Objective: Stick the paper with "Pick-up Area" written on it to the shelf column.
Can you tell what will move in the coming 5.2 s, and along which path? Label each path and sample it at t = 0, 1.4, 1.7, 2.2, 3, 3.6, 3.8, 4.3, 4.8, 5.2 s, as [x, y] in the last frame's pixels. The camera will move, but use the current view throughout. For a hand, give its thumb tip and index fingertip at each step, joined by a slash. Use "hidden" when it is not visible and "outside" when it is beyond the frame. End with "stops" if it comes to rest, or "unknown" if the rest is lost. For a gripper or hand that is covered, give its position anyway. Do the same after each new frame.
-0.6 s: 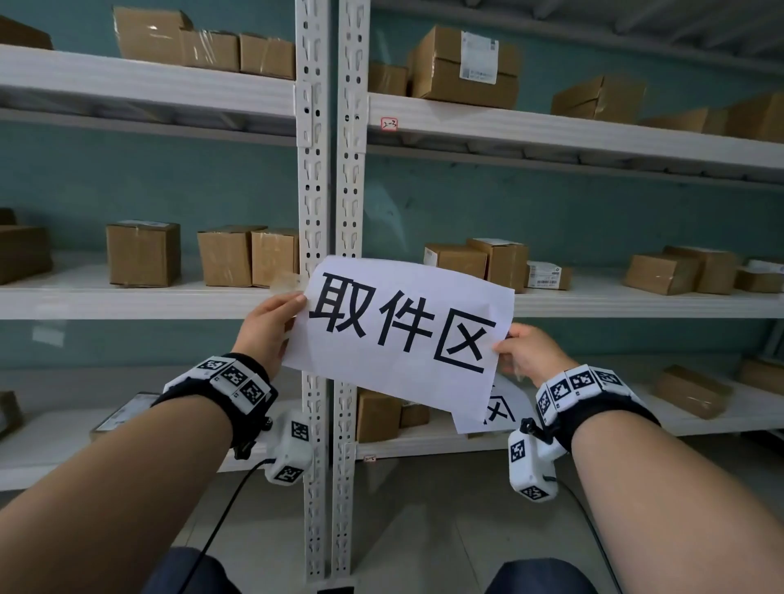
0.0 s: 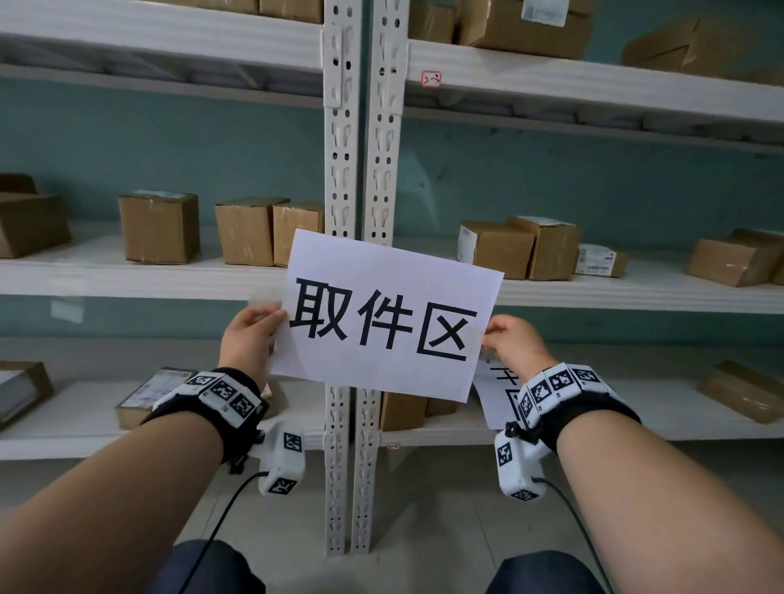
white paper sign printed with 取件区: [386, 316] [372, 285] stops
left hand: [284, 312]/[281, 309] [266, 288]/[272, 285] [268, 289]/[264, 287] stops
right hand: [481, 339]/[478, 337] [482, 287]/[475, 281] [484, 285]/[484, 280] [485, 288]/[483, 283] [480, 289]/[479, 284] [479, 290]/[478, 286] [479, 291]/[478, 286] stops

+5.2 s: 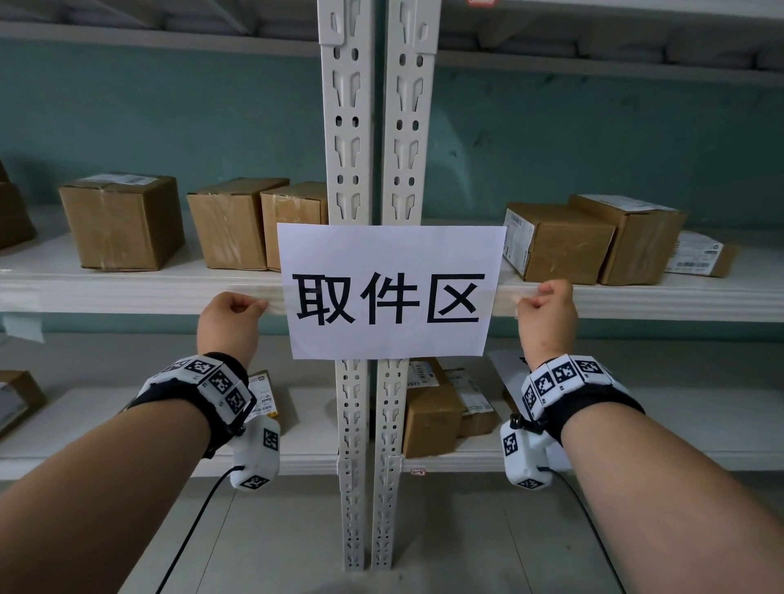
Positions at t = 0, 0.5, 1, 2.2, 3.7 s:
left hand: [263, 294]/[257, 302] [262, 296]/[250, 304] [270, 294]/[286, 326] [293, 305]/[308, 307] [262, 308]/[288, 301]
right hand: [529, 297]/[540, 289] [532, 311]/[529, 316] [491, 303]/[484, 316] [511, 304]/[491, 311] [477, 303]/[454, 312]

